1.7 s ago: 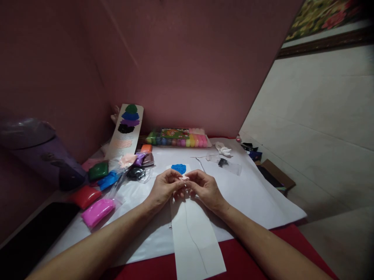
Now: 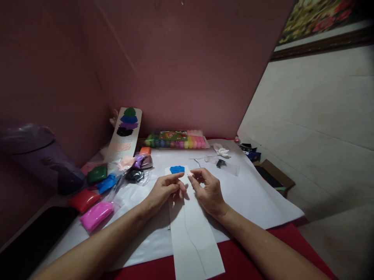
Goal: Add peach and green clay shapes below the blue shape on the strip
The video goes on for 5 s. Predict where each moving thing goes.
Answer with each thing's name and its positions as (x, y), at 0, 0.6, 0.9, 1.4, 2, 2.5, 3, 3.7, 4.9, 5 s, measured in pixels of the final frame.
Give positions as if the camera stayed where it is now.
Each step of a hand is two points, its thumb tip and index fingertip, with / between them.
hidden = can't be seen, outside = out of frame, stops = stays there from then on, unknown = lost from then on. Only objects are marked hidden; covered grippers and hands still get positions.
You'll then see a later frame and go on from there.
small piece of peach clay: (190, 173) (181, 182) (181, 180) (180, 186) (180, 185) (180, 185) (181, 186) (181, 183) stops
left hand: (181, 188)/(188, 173) (184, 184)/(189, 185) (182, 182)/(183, 187) (181, 186)/(181, 186) (183, 189)/(180, 186) (183, 187)/(180, 187) (184, 186)/(181, 189) (184, 187)/(181, 188) (181, 181)/(179, 183) (180, 180)/(179, 182)
right hand: (192, 177)/(190, 175) (185, 183)/(181, 183) (184, 187)/(181, 181) (182, 191)/(180, 188) (182, 189)/(181, 192) (183, 189)/(182, 192) (183, 189)/(182, 191) (183, 186)/(182, 190) (185, 183)/(186, 185) (185, 183)/(186, 184)

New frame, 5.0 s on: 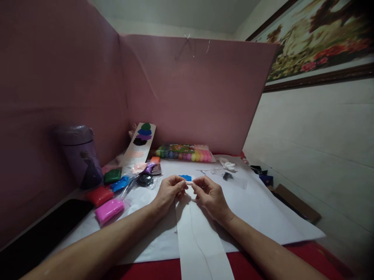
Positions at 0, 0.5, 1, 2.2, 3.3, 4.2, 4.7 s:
left hand: (188, 181)/(187, 184) (194, 186)/(189, 186) (190, 181)/(190, 189) (192, 186)/(190, 187) (191, 185)/(189, 185) (192, 183)/(191, 186) (193, 187)/(192, 190)

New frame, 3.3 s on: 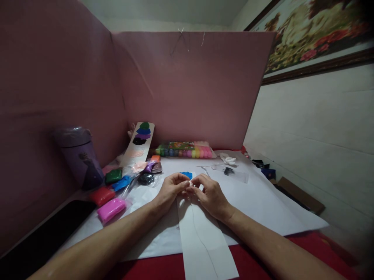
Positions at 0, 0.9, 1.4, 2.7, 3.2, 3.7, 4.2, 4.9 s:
right hand: (191, 186)/(192, 186) (192, 183)/(193, 186) (193, 186)/(192, 185) (193, 185)/(193, 186) (193, 185)/(193, 187) (193, 186)/(192, 186) (192, 184)/(194, 186) (195, 180)/(194, 182)

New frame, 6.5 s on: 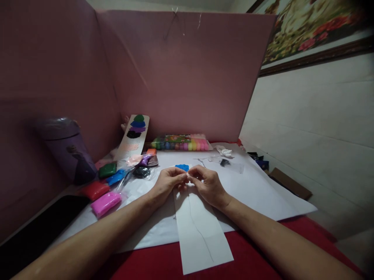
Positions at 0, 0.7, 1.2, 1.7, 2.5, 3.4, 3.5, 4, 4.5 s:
left hand: (189, 176)/(188, 178) (186, 172)/(184, 173) (189, 174)/(187, 177) (195, 180)/(188, 179) (189, 172)/(187, 174) (189, 171)/(187, 174) (191, 175)/(187, 175) (190, 176)/(187, 171) (190, 176)/(187, 170)

